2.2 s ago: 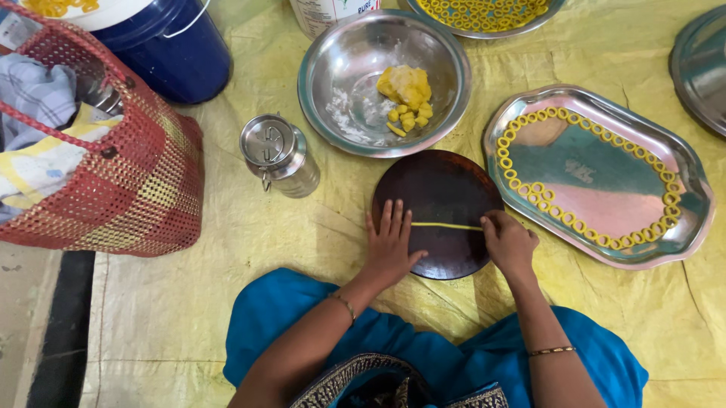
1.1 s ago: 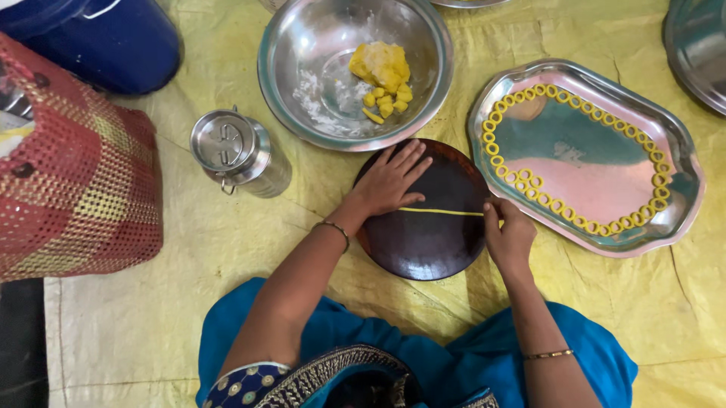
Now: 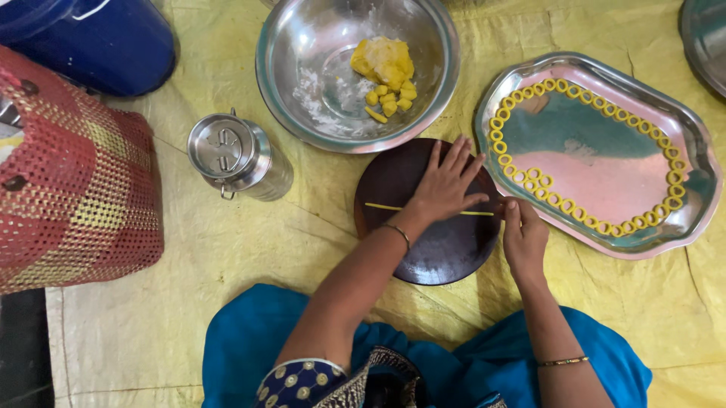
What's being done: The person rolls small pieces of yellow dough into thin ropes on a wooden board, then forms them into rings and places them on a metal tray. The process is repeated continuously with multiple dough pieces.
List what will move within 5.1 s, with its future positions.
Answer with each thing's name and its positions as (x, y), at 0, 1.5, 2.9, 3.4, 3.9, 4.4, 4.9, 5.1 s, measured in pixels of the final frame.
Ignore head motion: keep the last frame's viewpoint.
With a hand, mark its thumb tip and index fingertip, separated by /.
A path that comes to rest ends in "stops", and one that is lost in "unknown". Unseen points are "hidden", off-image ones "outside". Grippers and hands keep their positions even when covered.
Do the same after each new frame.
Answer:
thin yellow dough rope: (429, 210) (431, 210) (396, 213) stops
small yellow dough ring: hidden hidden (464, 208) (469, 214) (463, 215) (461, 225) (466, 222) (469, 219)
left hand: (487, 200)/(483, 153) (451, 218)/(454, 192) (458, 210)/(461, 210) (464, 213)/(466, 210) (457, 212)/(460, 214) (457, 220)/(457, 224) (459, 217)/(455, 215) (454, 221)/(453, 202)
right hand: (512, 202)/(504, 199) (491, 220)/(493, 202) (476, 221)/(476, 212) (473, 220)/(484, 204) (484, 212)/(488, 205) (465, 228)/(460, 211) (468, 225)/(468, 215) (471, 226)/(476, 200)

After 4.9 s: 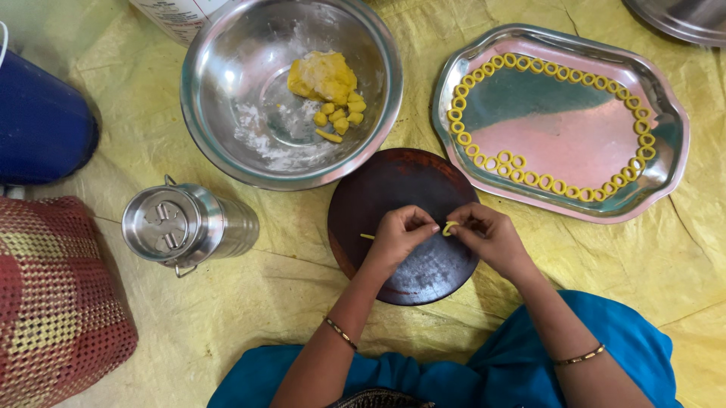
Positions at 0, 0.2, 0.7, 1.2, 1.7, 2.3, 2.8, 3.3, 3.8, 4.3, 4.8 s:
small yellow dough ring: (449, 228) (451, 224) (447, 229) (449, 231) (441, 226) (438, 223) stops
left hand: (440, 225)/(436, 223) (437, 231)/(430, 211) (442, 230)/(441, 223) (447, 233)/(449, 233) (434, 218)/(441, 225) (432, 215)/(441, 220) (435, 218)/(441, 214) (428, 215)/(435, 219) (430, 215)/(436, 220) (431, 215)/(439, 219) (426, 209)/(440, 222)
right hand: (452, 230)/(450, 220) (455, 231)/(453, 203) (454, 232)/(451, 204) (458, 231)/(456, 210) (460, 223)/(461, 197) (459, 222)/(458, 199) (457, 223)/(457, 200) stops

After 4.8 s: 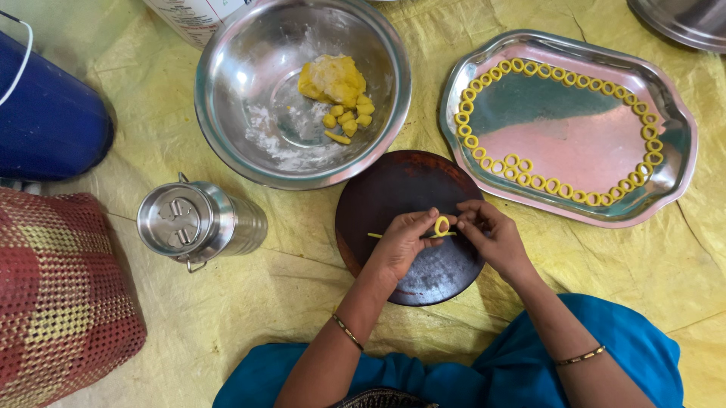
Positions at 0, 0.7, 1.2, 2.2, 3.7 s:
small yellow dough ring: (441, 226) (443, 217) (454, 213) (541, 162) (539, 167)
left hand: (433, 211)/(446, 223) (440, 218)/(445, 219) (454, 224)/(454, 215) (437, 214)/(439, 212) (428, 214)/(431, 209)
right hand: (461, 225)/(461, 207) (461, 224)/(460, 207) (459, 225)/(461, 210) (547, 160)/(550, 153) (553, 159)/(543, 152)

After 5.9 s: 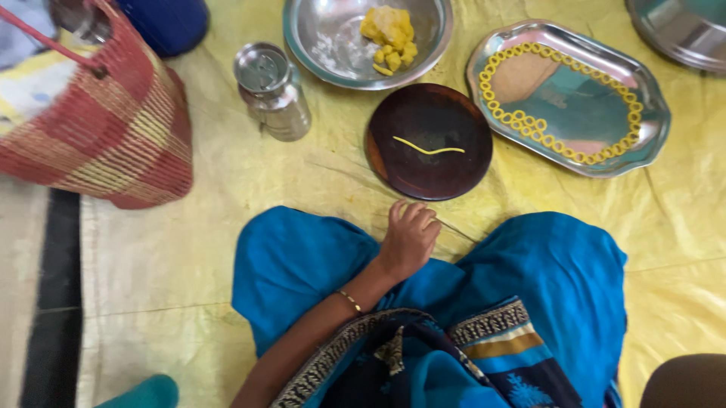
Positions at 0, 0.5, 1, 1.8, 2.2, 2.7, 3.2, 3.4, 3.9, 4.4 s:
thin yellow dough rope: (429, 151) (429, 151) (429, 151) (440, 152) (446, 147) (454, 140) (445, 142) (444, 143) (446, 142) (440, 143)
left hand: (436, 235)/(437, 227) (439, 235)/(439, 227) (432, 212)/(431, 204) (428, 127)/(424, 130) (440, 143)/(435, 131) (445, 145)/(441, 145) (443, 141)/(443, 144) stops

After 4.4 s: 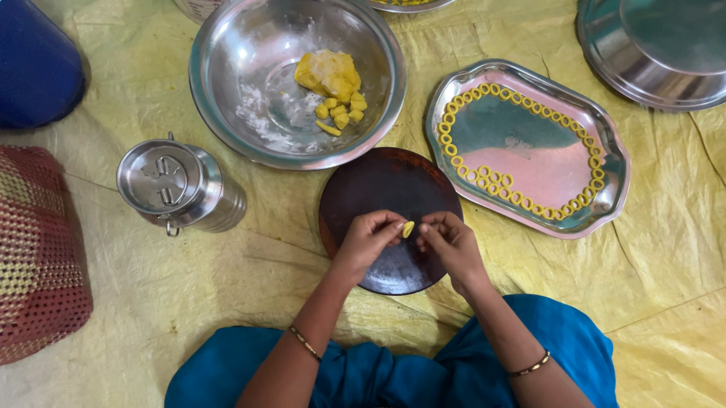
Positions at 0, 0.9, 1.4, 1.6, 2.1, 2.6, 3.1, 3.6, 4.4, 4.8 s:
thin yellow dough rope: (406, 229) (388, 258) (383, 239) (381, 231) (376, 211) stops
small yellow dough ring: hidden (408, 244) (414, 234) (416, 232) (413, 242) (409, 240) (415, 243) (411, 233) (406, 232) (405, 224)
left hand: (404, 224)/(409, 225) (405, 233)/(407, 238) (397, 226)/(394, 223) (398, 227)/(392, 208) (412, 240)/(414, 229) (409, 238)/(404, 236) (413, 240)/(415, 243) (404, 227)/(410, 233) (401, 226)/(405, 231) (400, 226)/(408, 221)
right hand: (421, 230)/(422, 221) (413, 246)/(409, 234) (417, 236)/(415, 225) (420, 234)/(421, 211) (417, 238)/(414, 216) (414, 244)/(411, 219) (421, 243)/(417, 218) (423, 246)/(421, 214) (428, 231)/(428, 205) (425, 229)/(424, 211)

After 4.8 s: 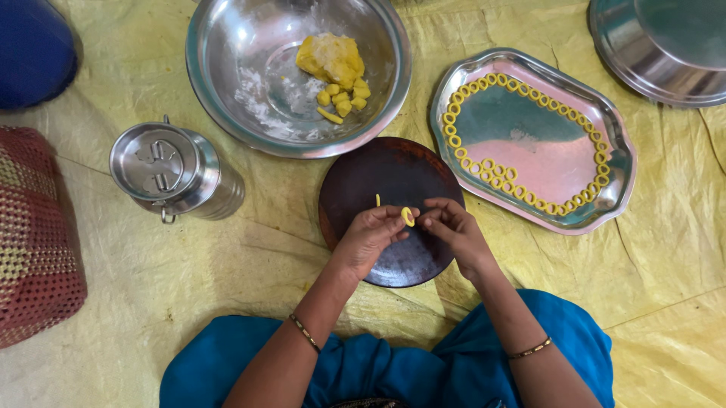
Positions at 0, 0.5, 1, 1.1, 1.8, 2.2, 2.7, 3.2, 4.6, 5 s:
left hand: (401, 219)/(409, 214) (406, 222)/(414, 217) (401, 216)/(407, 220) (402, 219)/(409, 221) (408, 225)/(417, 222) (403, 222)/(412, 219) (405, 223)/(417, 220) (397, 218)/(403, 219) (393, 208)/(397, 211) (386, 205)/(394, 211)
right hand: (427, 222)/(426, 204) (427, 220)/(423, 206) (427, 221)/(420, 211) (424, 223)/(418, 212) (426, 219)/(417, 208) (434, 212)/(424, 206) (427, 216)/(419, 212) (433, 211)/(417, 212) (500, 205)/(507, 192) (516, 213)/(521, 207)

